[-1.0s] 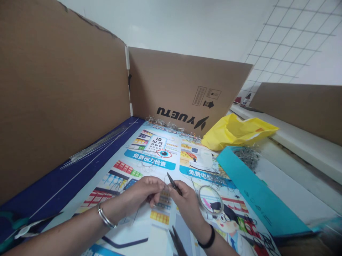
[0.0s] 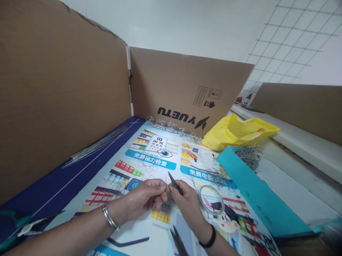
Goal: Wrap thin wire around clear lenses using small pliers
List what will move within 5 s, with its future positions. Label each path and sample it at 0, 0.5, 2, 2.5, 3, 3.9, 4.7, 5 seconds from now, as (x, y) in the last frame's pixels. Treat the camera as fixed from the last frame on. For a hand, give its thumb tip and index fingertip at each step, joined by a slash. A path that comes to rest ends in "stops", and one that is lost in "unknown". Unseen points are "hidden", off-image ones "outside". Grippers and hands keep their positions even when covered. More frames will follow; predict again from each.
small yellow-handled pliers: (176, 186) (178, 183) (176, 191) stops
clear lens with thin wire frame: (167, 194) (166, 187) (166, 193) (165, 193) (167, 194) stops
left hand: (167, 186)/(165, 193) (163, 178)/(161, 183) (165, 185)/(163, 192) (165, 183)/(163, 190) (167, 185)/(163, 192) (168, 187)/(162, 194) stops
right hand: (170, 187)/(170, 192) (174, 186)/(171, 185) (175, 193)/(173, 191) (174, 194)/(173, 197) (176, 195)/(173, 193) (177, 195)/(174, 192) (180, 193)/(174, 189) (180, 192)/(173, 187)

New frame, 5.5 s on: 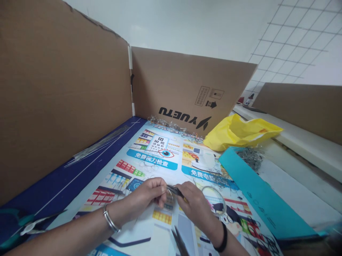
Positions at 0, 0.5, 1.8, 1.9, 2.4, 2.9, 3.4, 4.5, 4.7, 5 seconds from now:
right hand: (180, 194)/(174, 189) (181, 193)/(176, 186) (177, 198)/(184, 207) (178, 197)/(182, 204) (181, 196)/(178, 195) (180, 193)/(178, 195) (176, 194)/(178, 199) (183, 195)/(178, 192) (183, 195)/(178, 193) (178, 197)/(180, 204)

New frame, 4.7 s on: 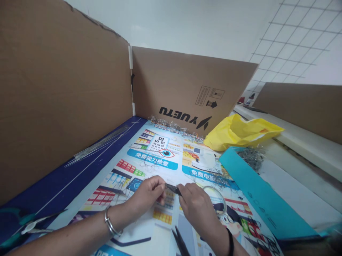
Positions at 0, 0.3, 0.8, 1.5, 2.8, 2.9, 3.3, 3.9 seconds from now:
small yellow-handled pliers: (178, 191) (179, 192) (180, 191) (181, 190) (171, 197) (171, 198) (174, 196) (183, 191)
left hand: (168, 185)/(165, 191) (169, 184)/(166, 191) (166, 184)/(166, 190) (168, 188)/(166, 193) (163, 178)/(160, 184) (163, 178)/(161, 185) (165, 179)/(162, 187) (165, 180)/(165, 189)
right hand: (184, 195)/(179, 193) (179, 197)/(181, 204) (178, 194)/(183, 202) (180, 193)/(182, 200) (163, 198)/(169, 200) (163, 198)/(169, 200) (166, 197)/(172, 199) (173, 194)/(180, 197)

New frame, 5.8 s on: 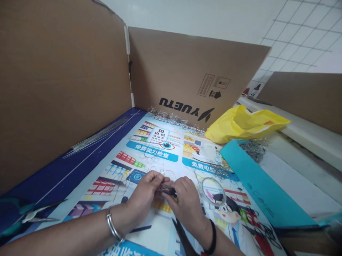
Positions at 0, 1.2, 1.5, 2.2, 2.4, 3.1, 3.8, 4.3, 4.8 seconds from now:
small yellow-handled pliers: (172, 191) (174, 191) (175, 190) (180, 185) (182, 184) (184, 183) stops
left hand: (167, 174)/(163, 181) (168, 176)/(165, 182) (168, 176)/(165, 183) (167, 174)/(162, 181) (167, 173)/(163, 180) (166, 175)/(164, 180) (177, 193)/(173, 200) (170, 179)/(166, 186) (170, 179)/(169, 186)
right hand: (166, 190)/(169, 189) (171, 190)/(172, 193) (174, 192)/(173, 193) (177, 186)/(179, 189) (180, 184)/(181, 188) (175, 184)/(178, 187) (177, 184)/(179, 187) stops

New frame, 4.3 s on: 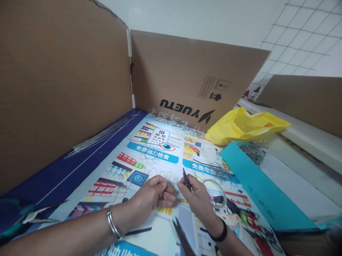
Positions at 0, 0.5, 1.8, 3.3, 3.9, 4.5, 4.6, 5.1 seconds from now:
small yellow-handled pliers: (187, 182) (186, 184) (183, 182) (181, 185) (184, 178) (182, 181) (181, 182) (178, 185)
clear lens with thin wire frame: (169, 181) (170, 184) (171, 189) (168, 187) (169, 184) (168, 184) (168, 184) (168, 186)
left hand: (171, 181)/(167, 188) (171, 180)/(170, 188) (171, 178)/(168, 189) (169, 176)/(165, 185) stops
right hand: (180, 183)/(182, 188) (179, 185)/(181, 190) (177, 184)/(177, 186) (175, 188)/(182, 196) (180, 182)/(176, 179) (177, 184)/(177, 179) (177, 184)/(177, 179) (176, 188)/(177, 186)

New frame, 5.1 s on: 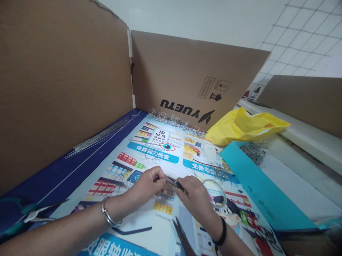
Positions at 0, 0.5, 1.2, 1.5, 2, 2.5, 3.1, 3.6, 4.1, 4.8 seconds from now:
small yellow-handled pliers: (178, 185) (178, 186) (178, 187) (178, 187) (179, 187) (179, 188) (178, 187) (178, 187) (195, 175) (189, 179)
right hand: (176, 188)/(177, 186) (175, 189)/(176, 188) (175, 190)/(179, 193) (176, 190)/(178, 192) (176, 190)/(179, 192) (177, 192)/(178, 193) (176, 190)/(177, 192) (176, 190)/(178, 192) (196, 169)/(186, 167) (192, 170)/(182, 175)

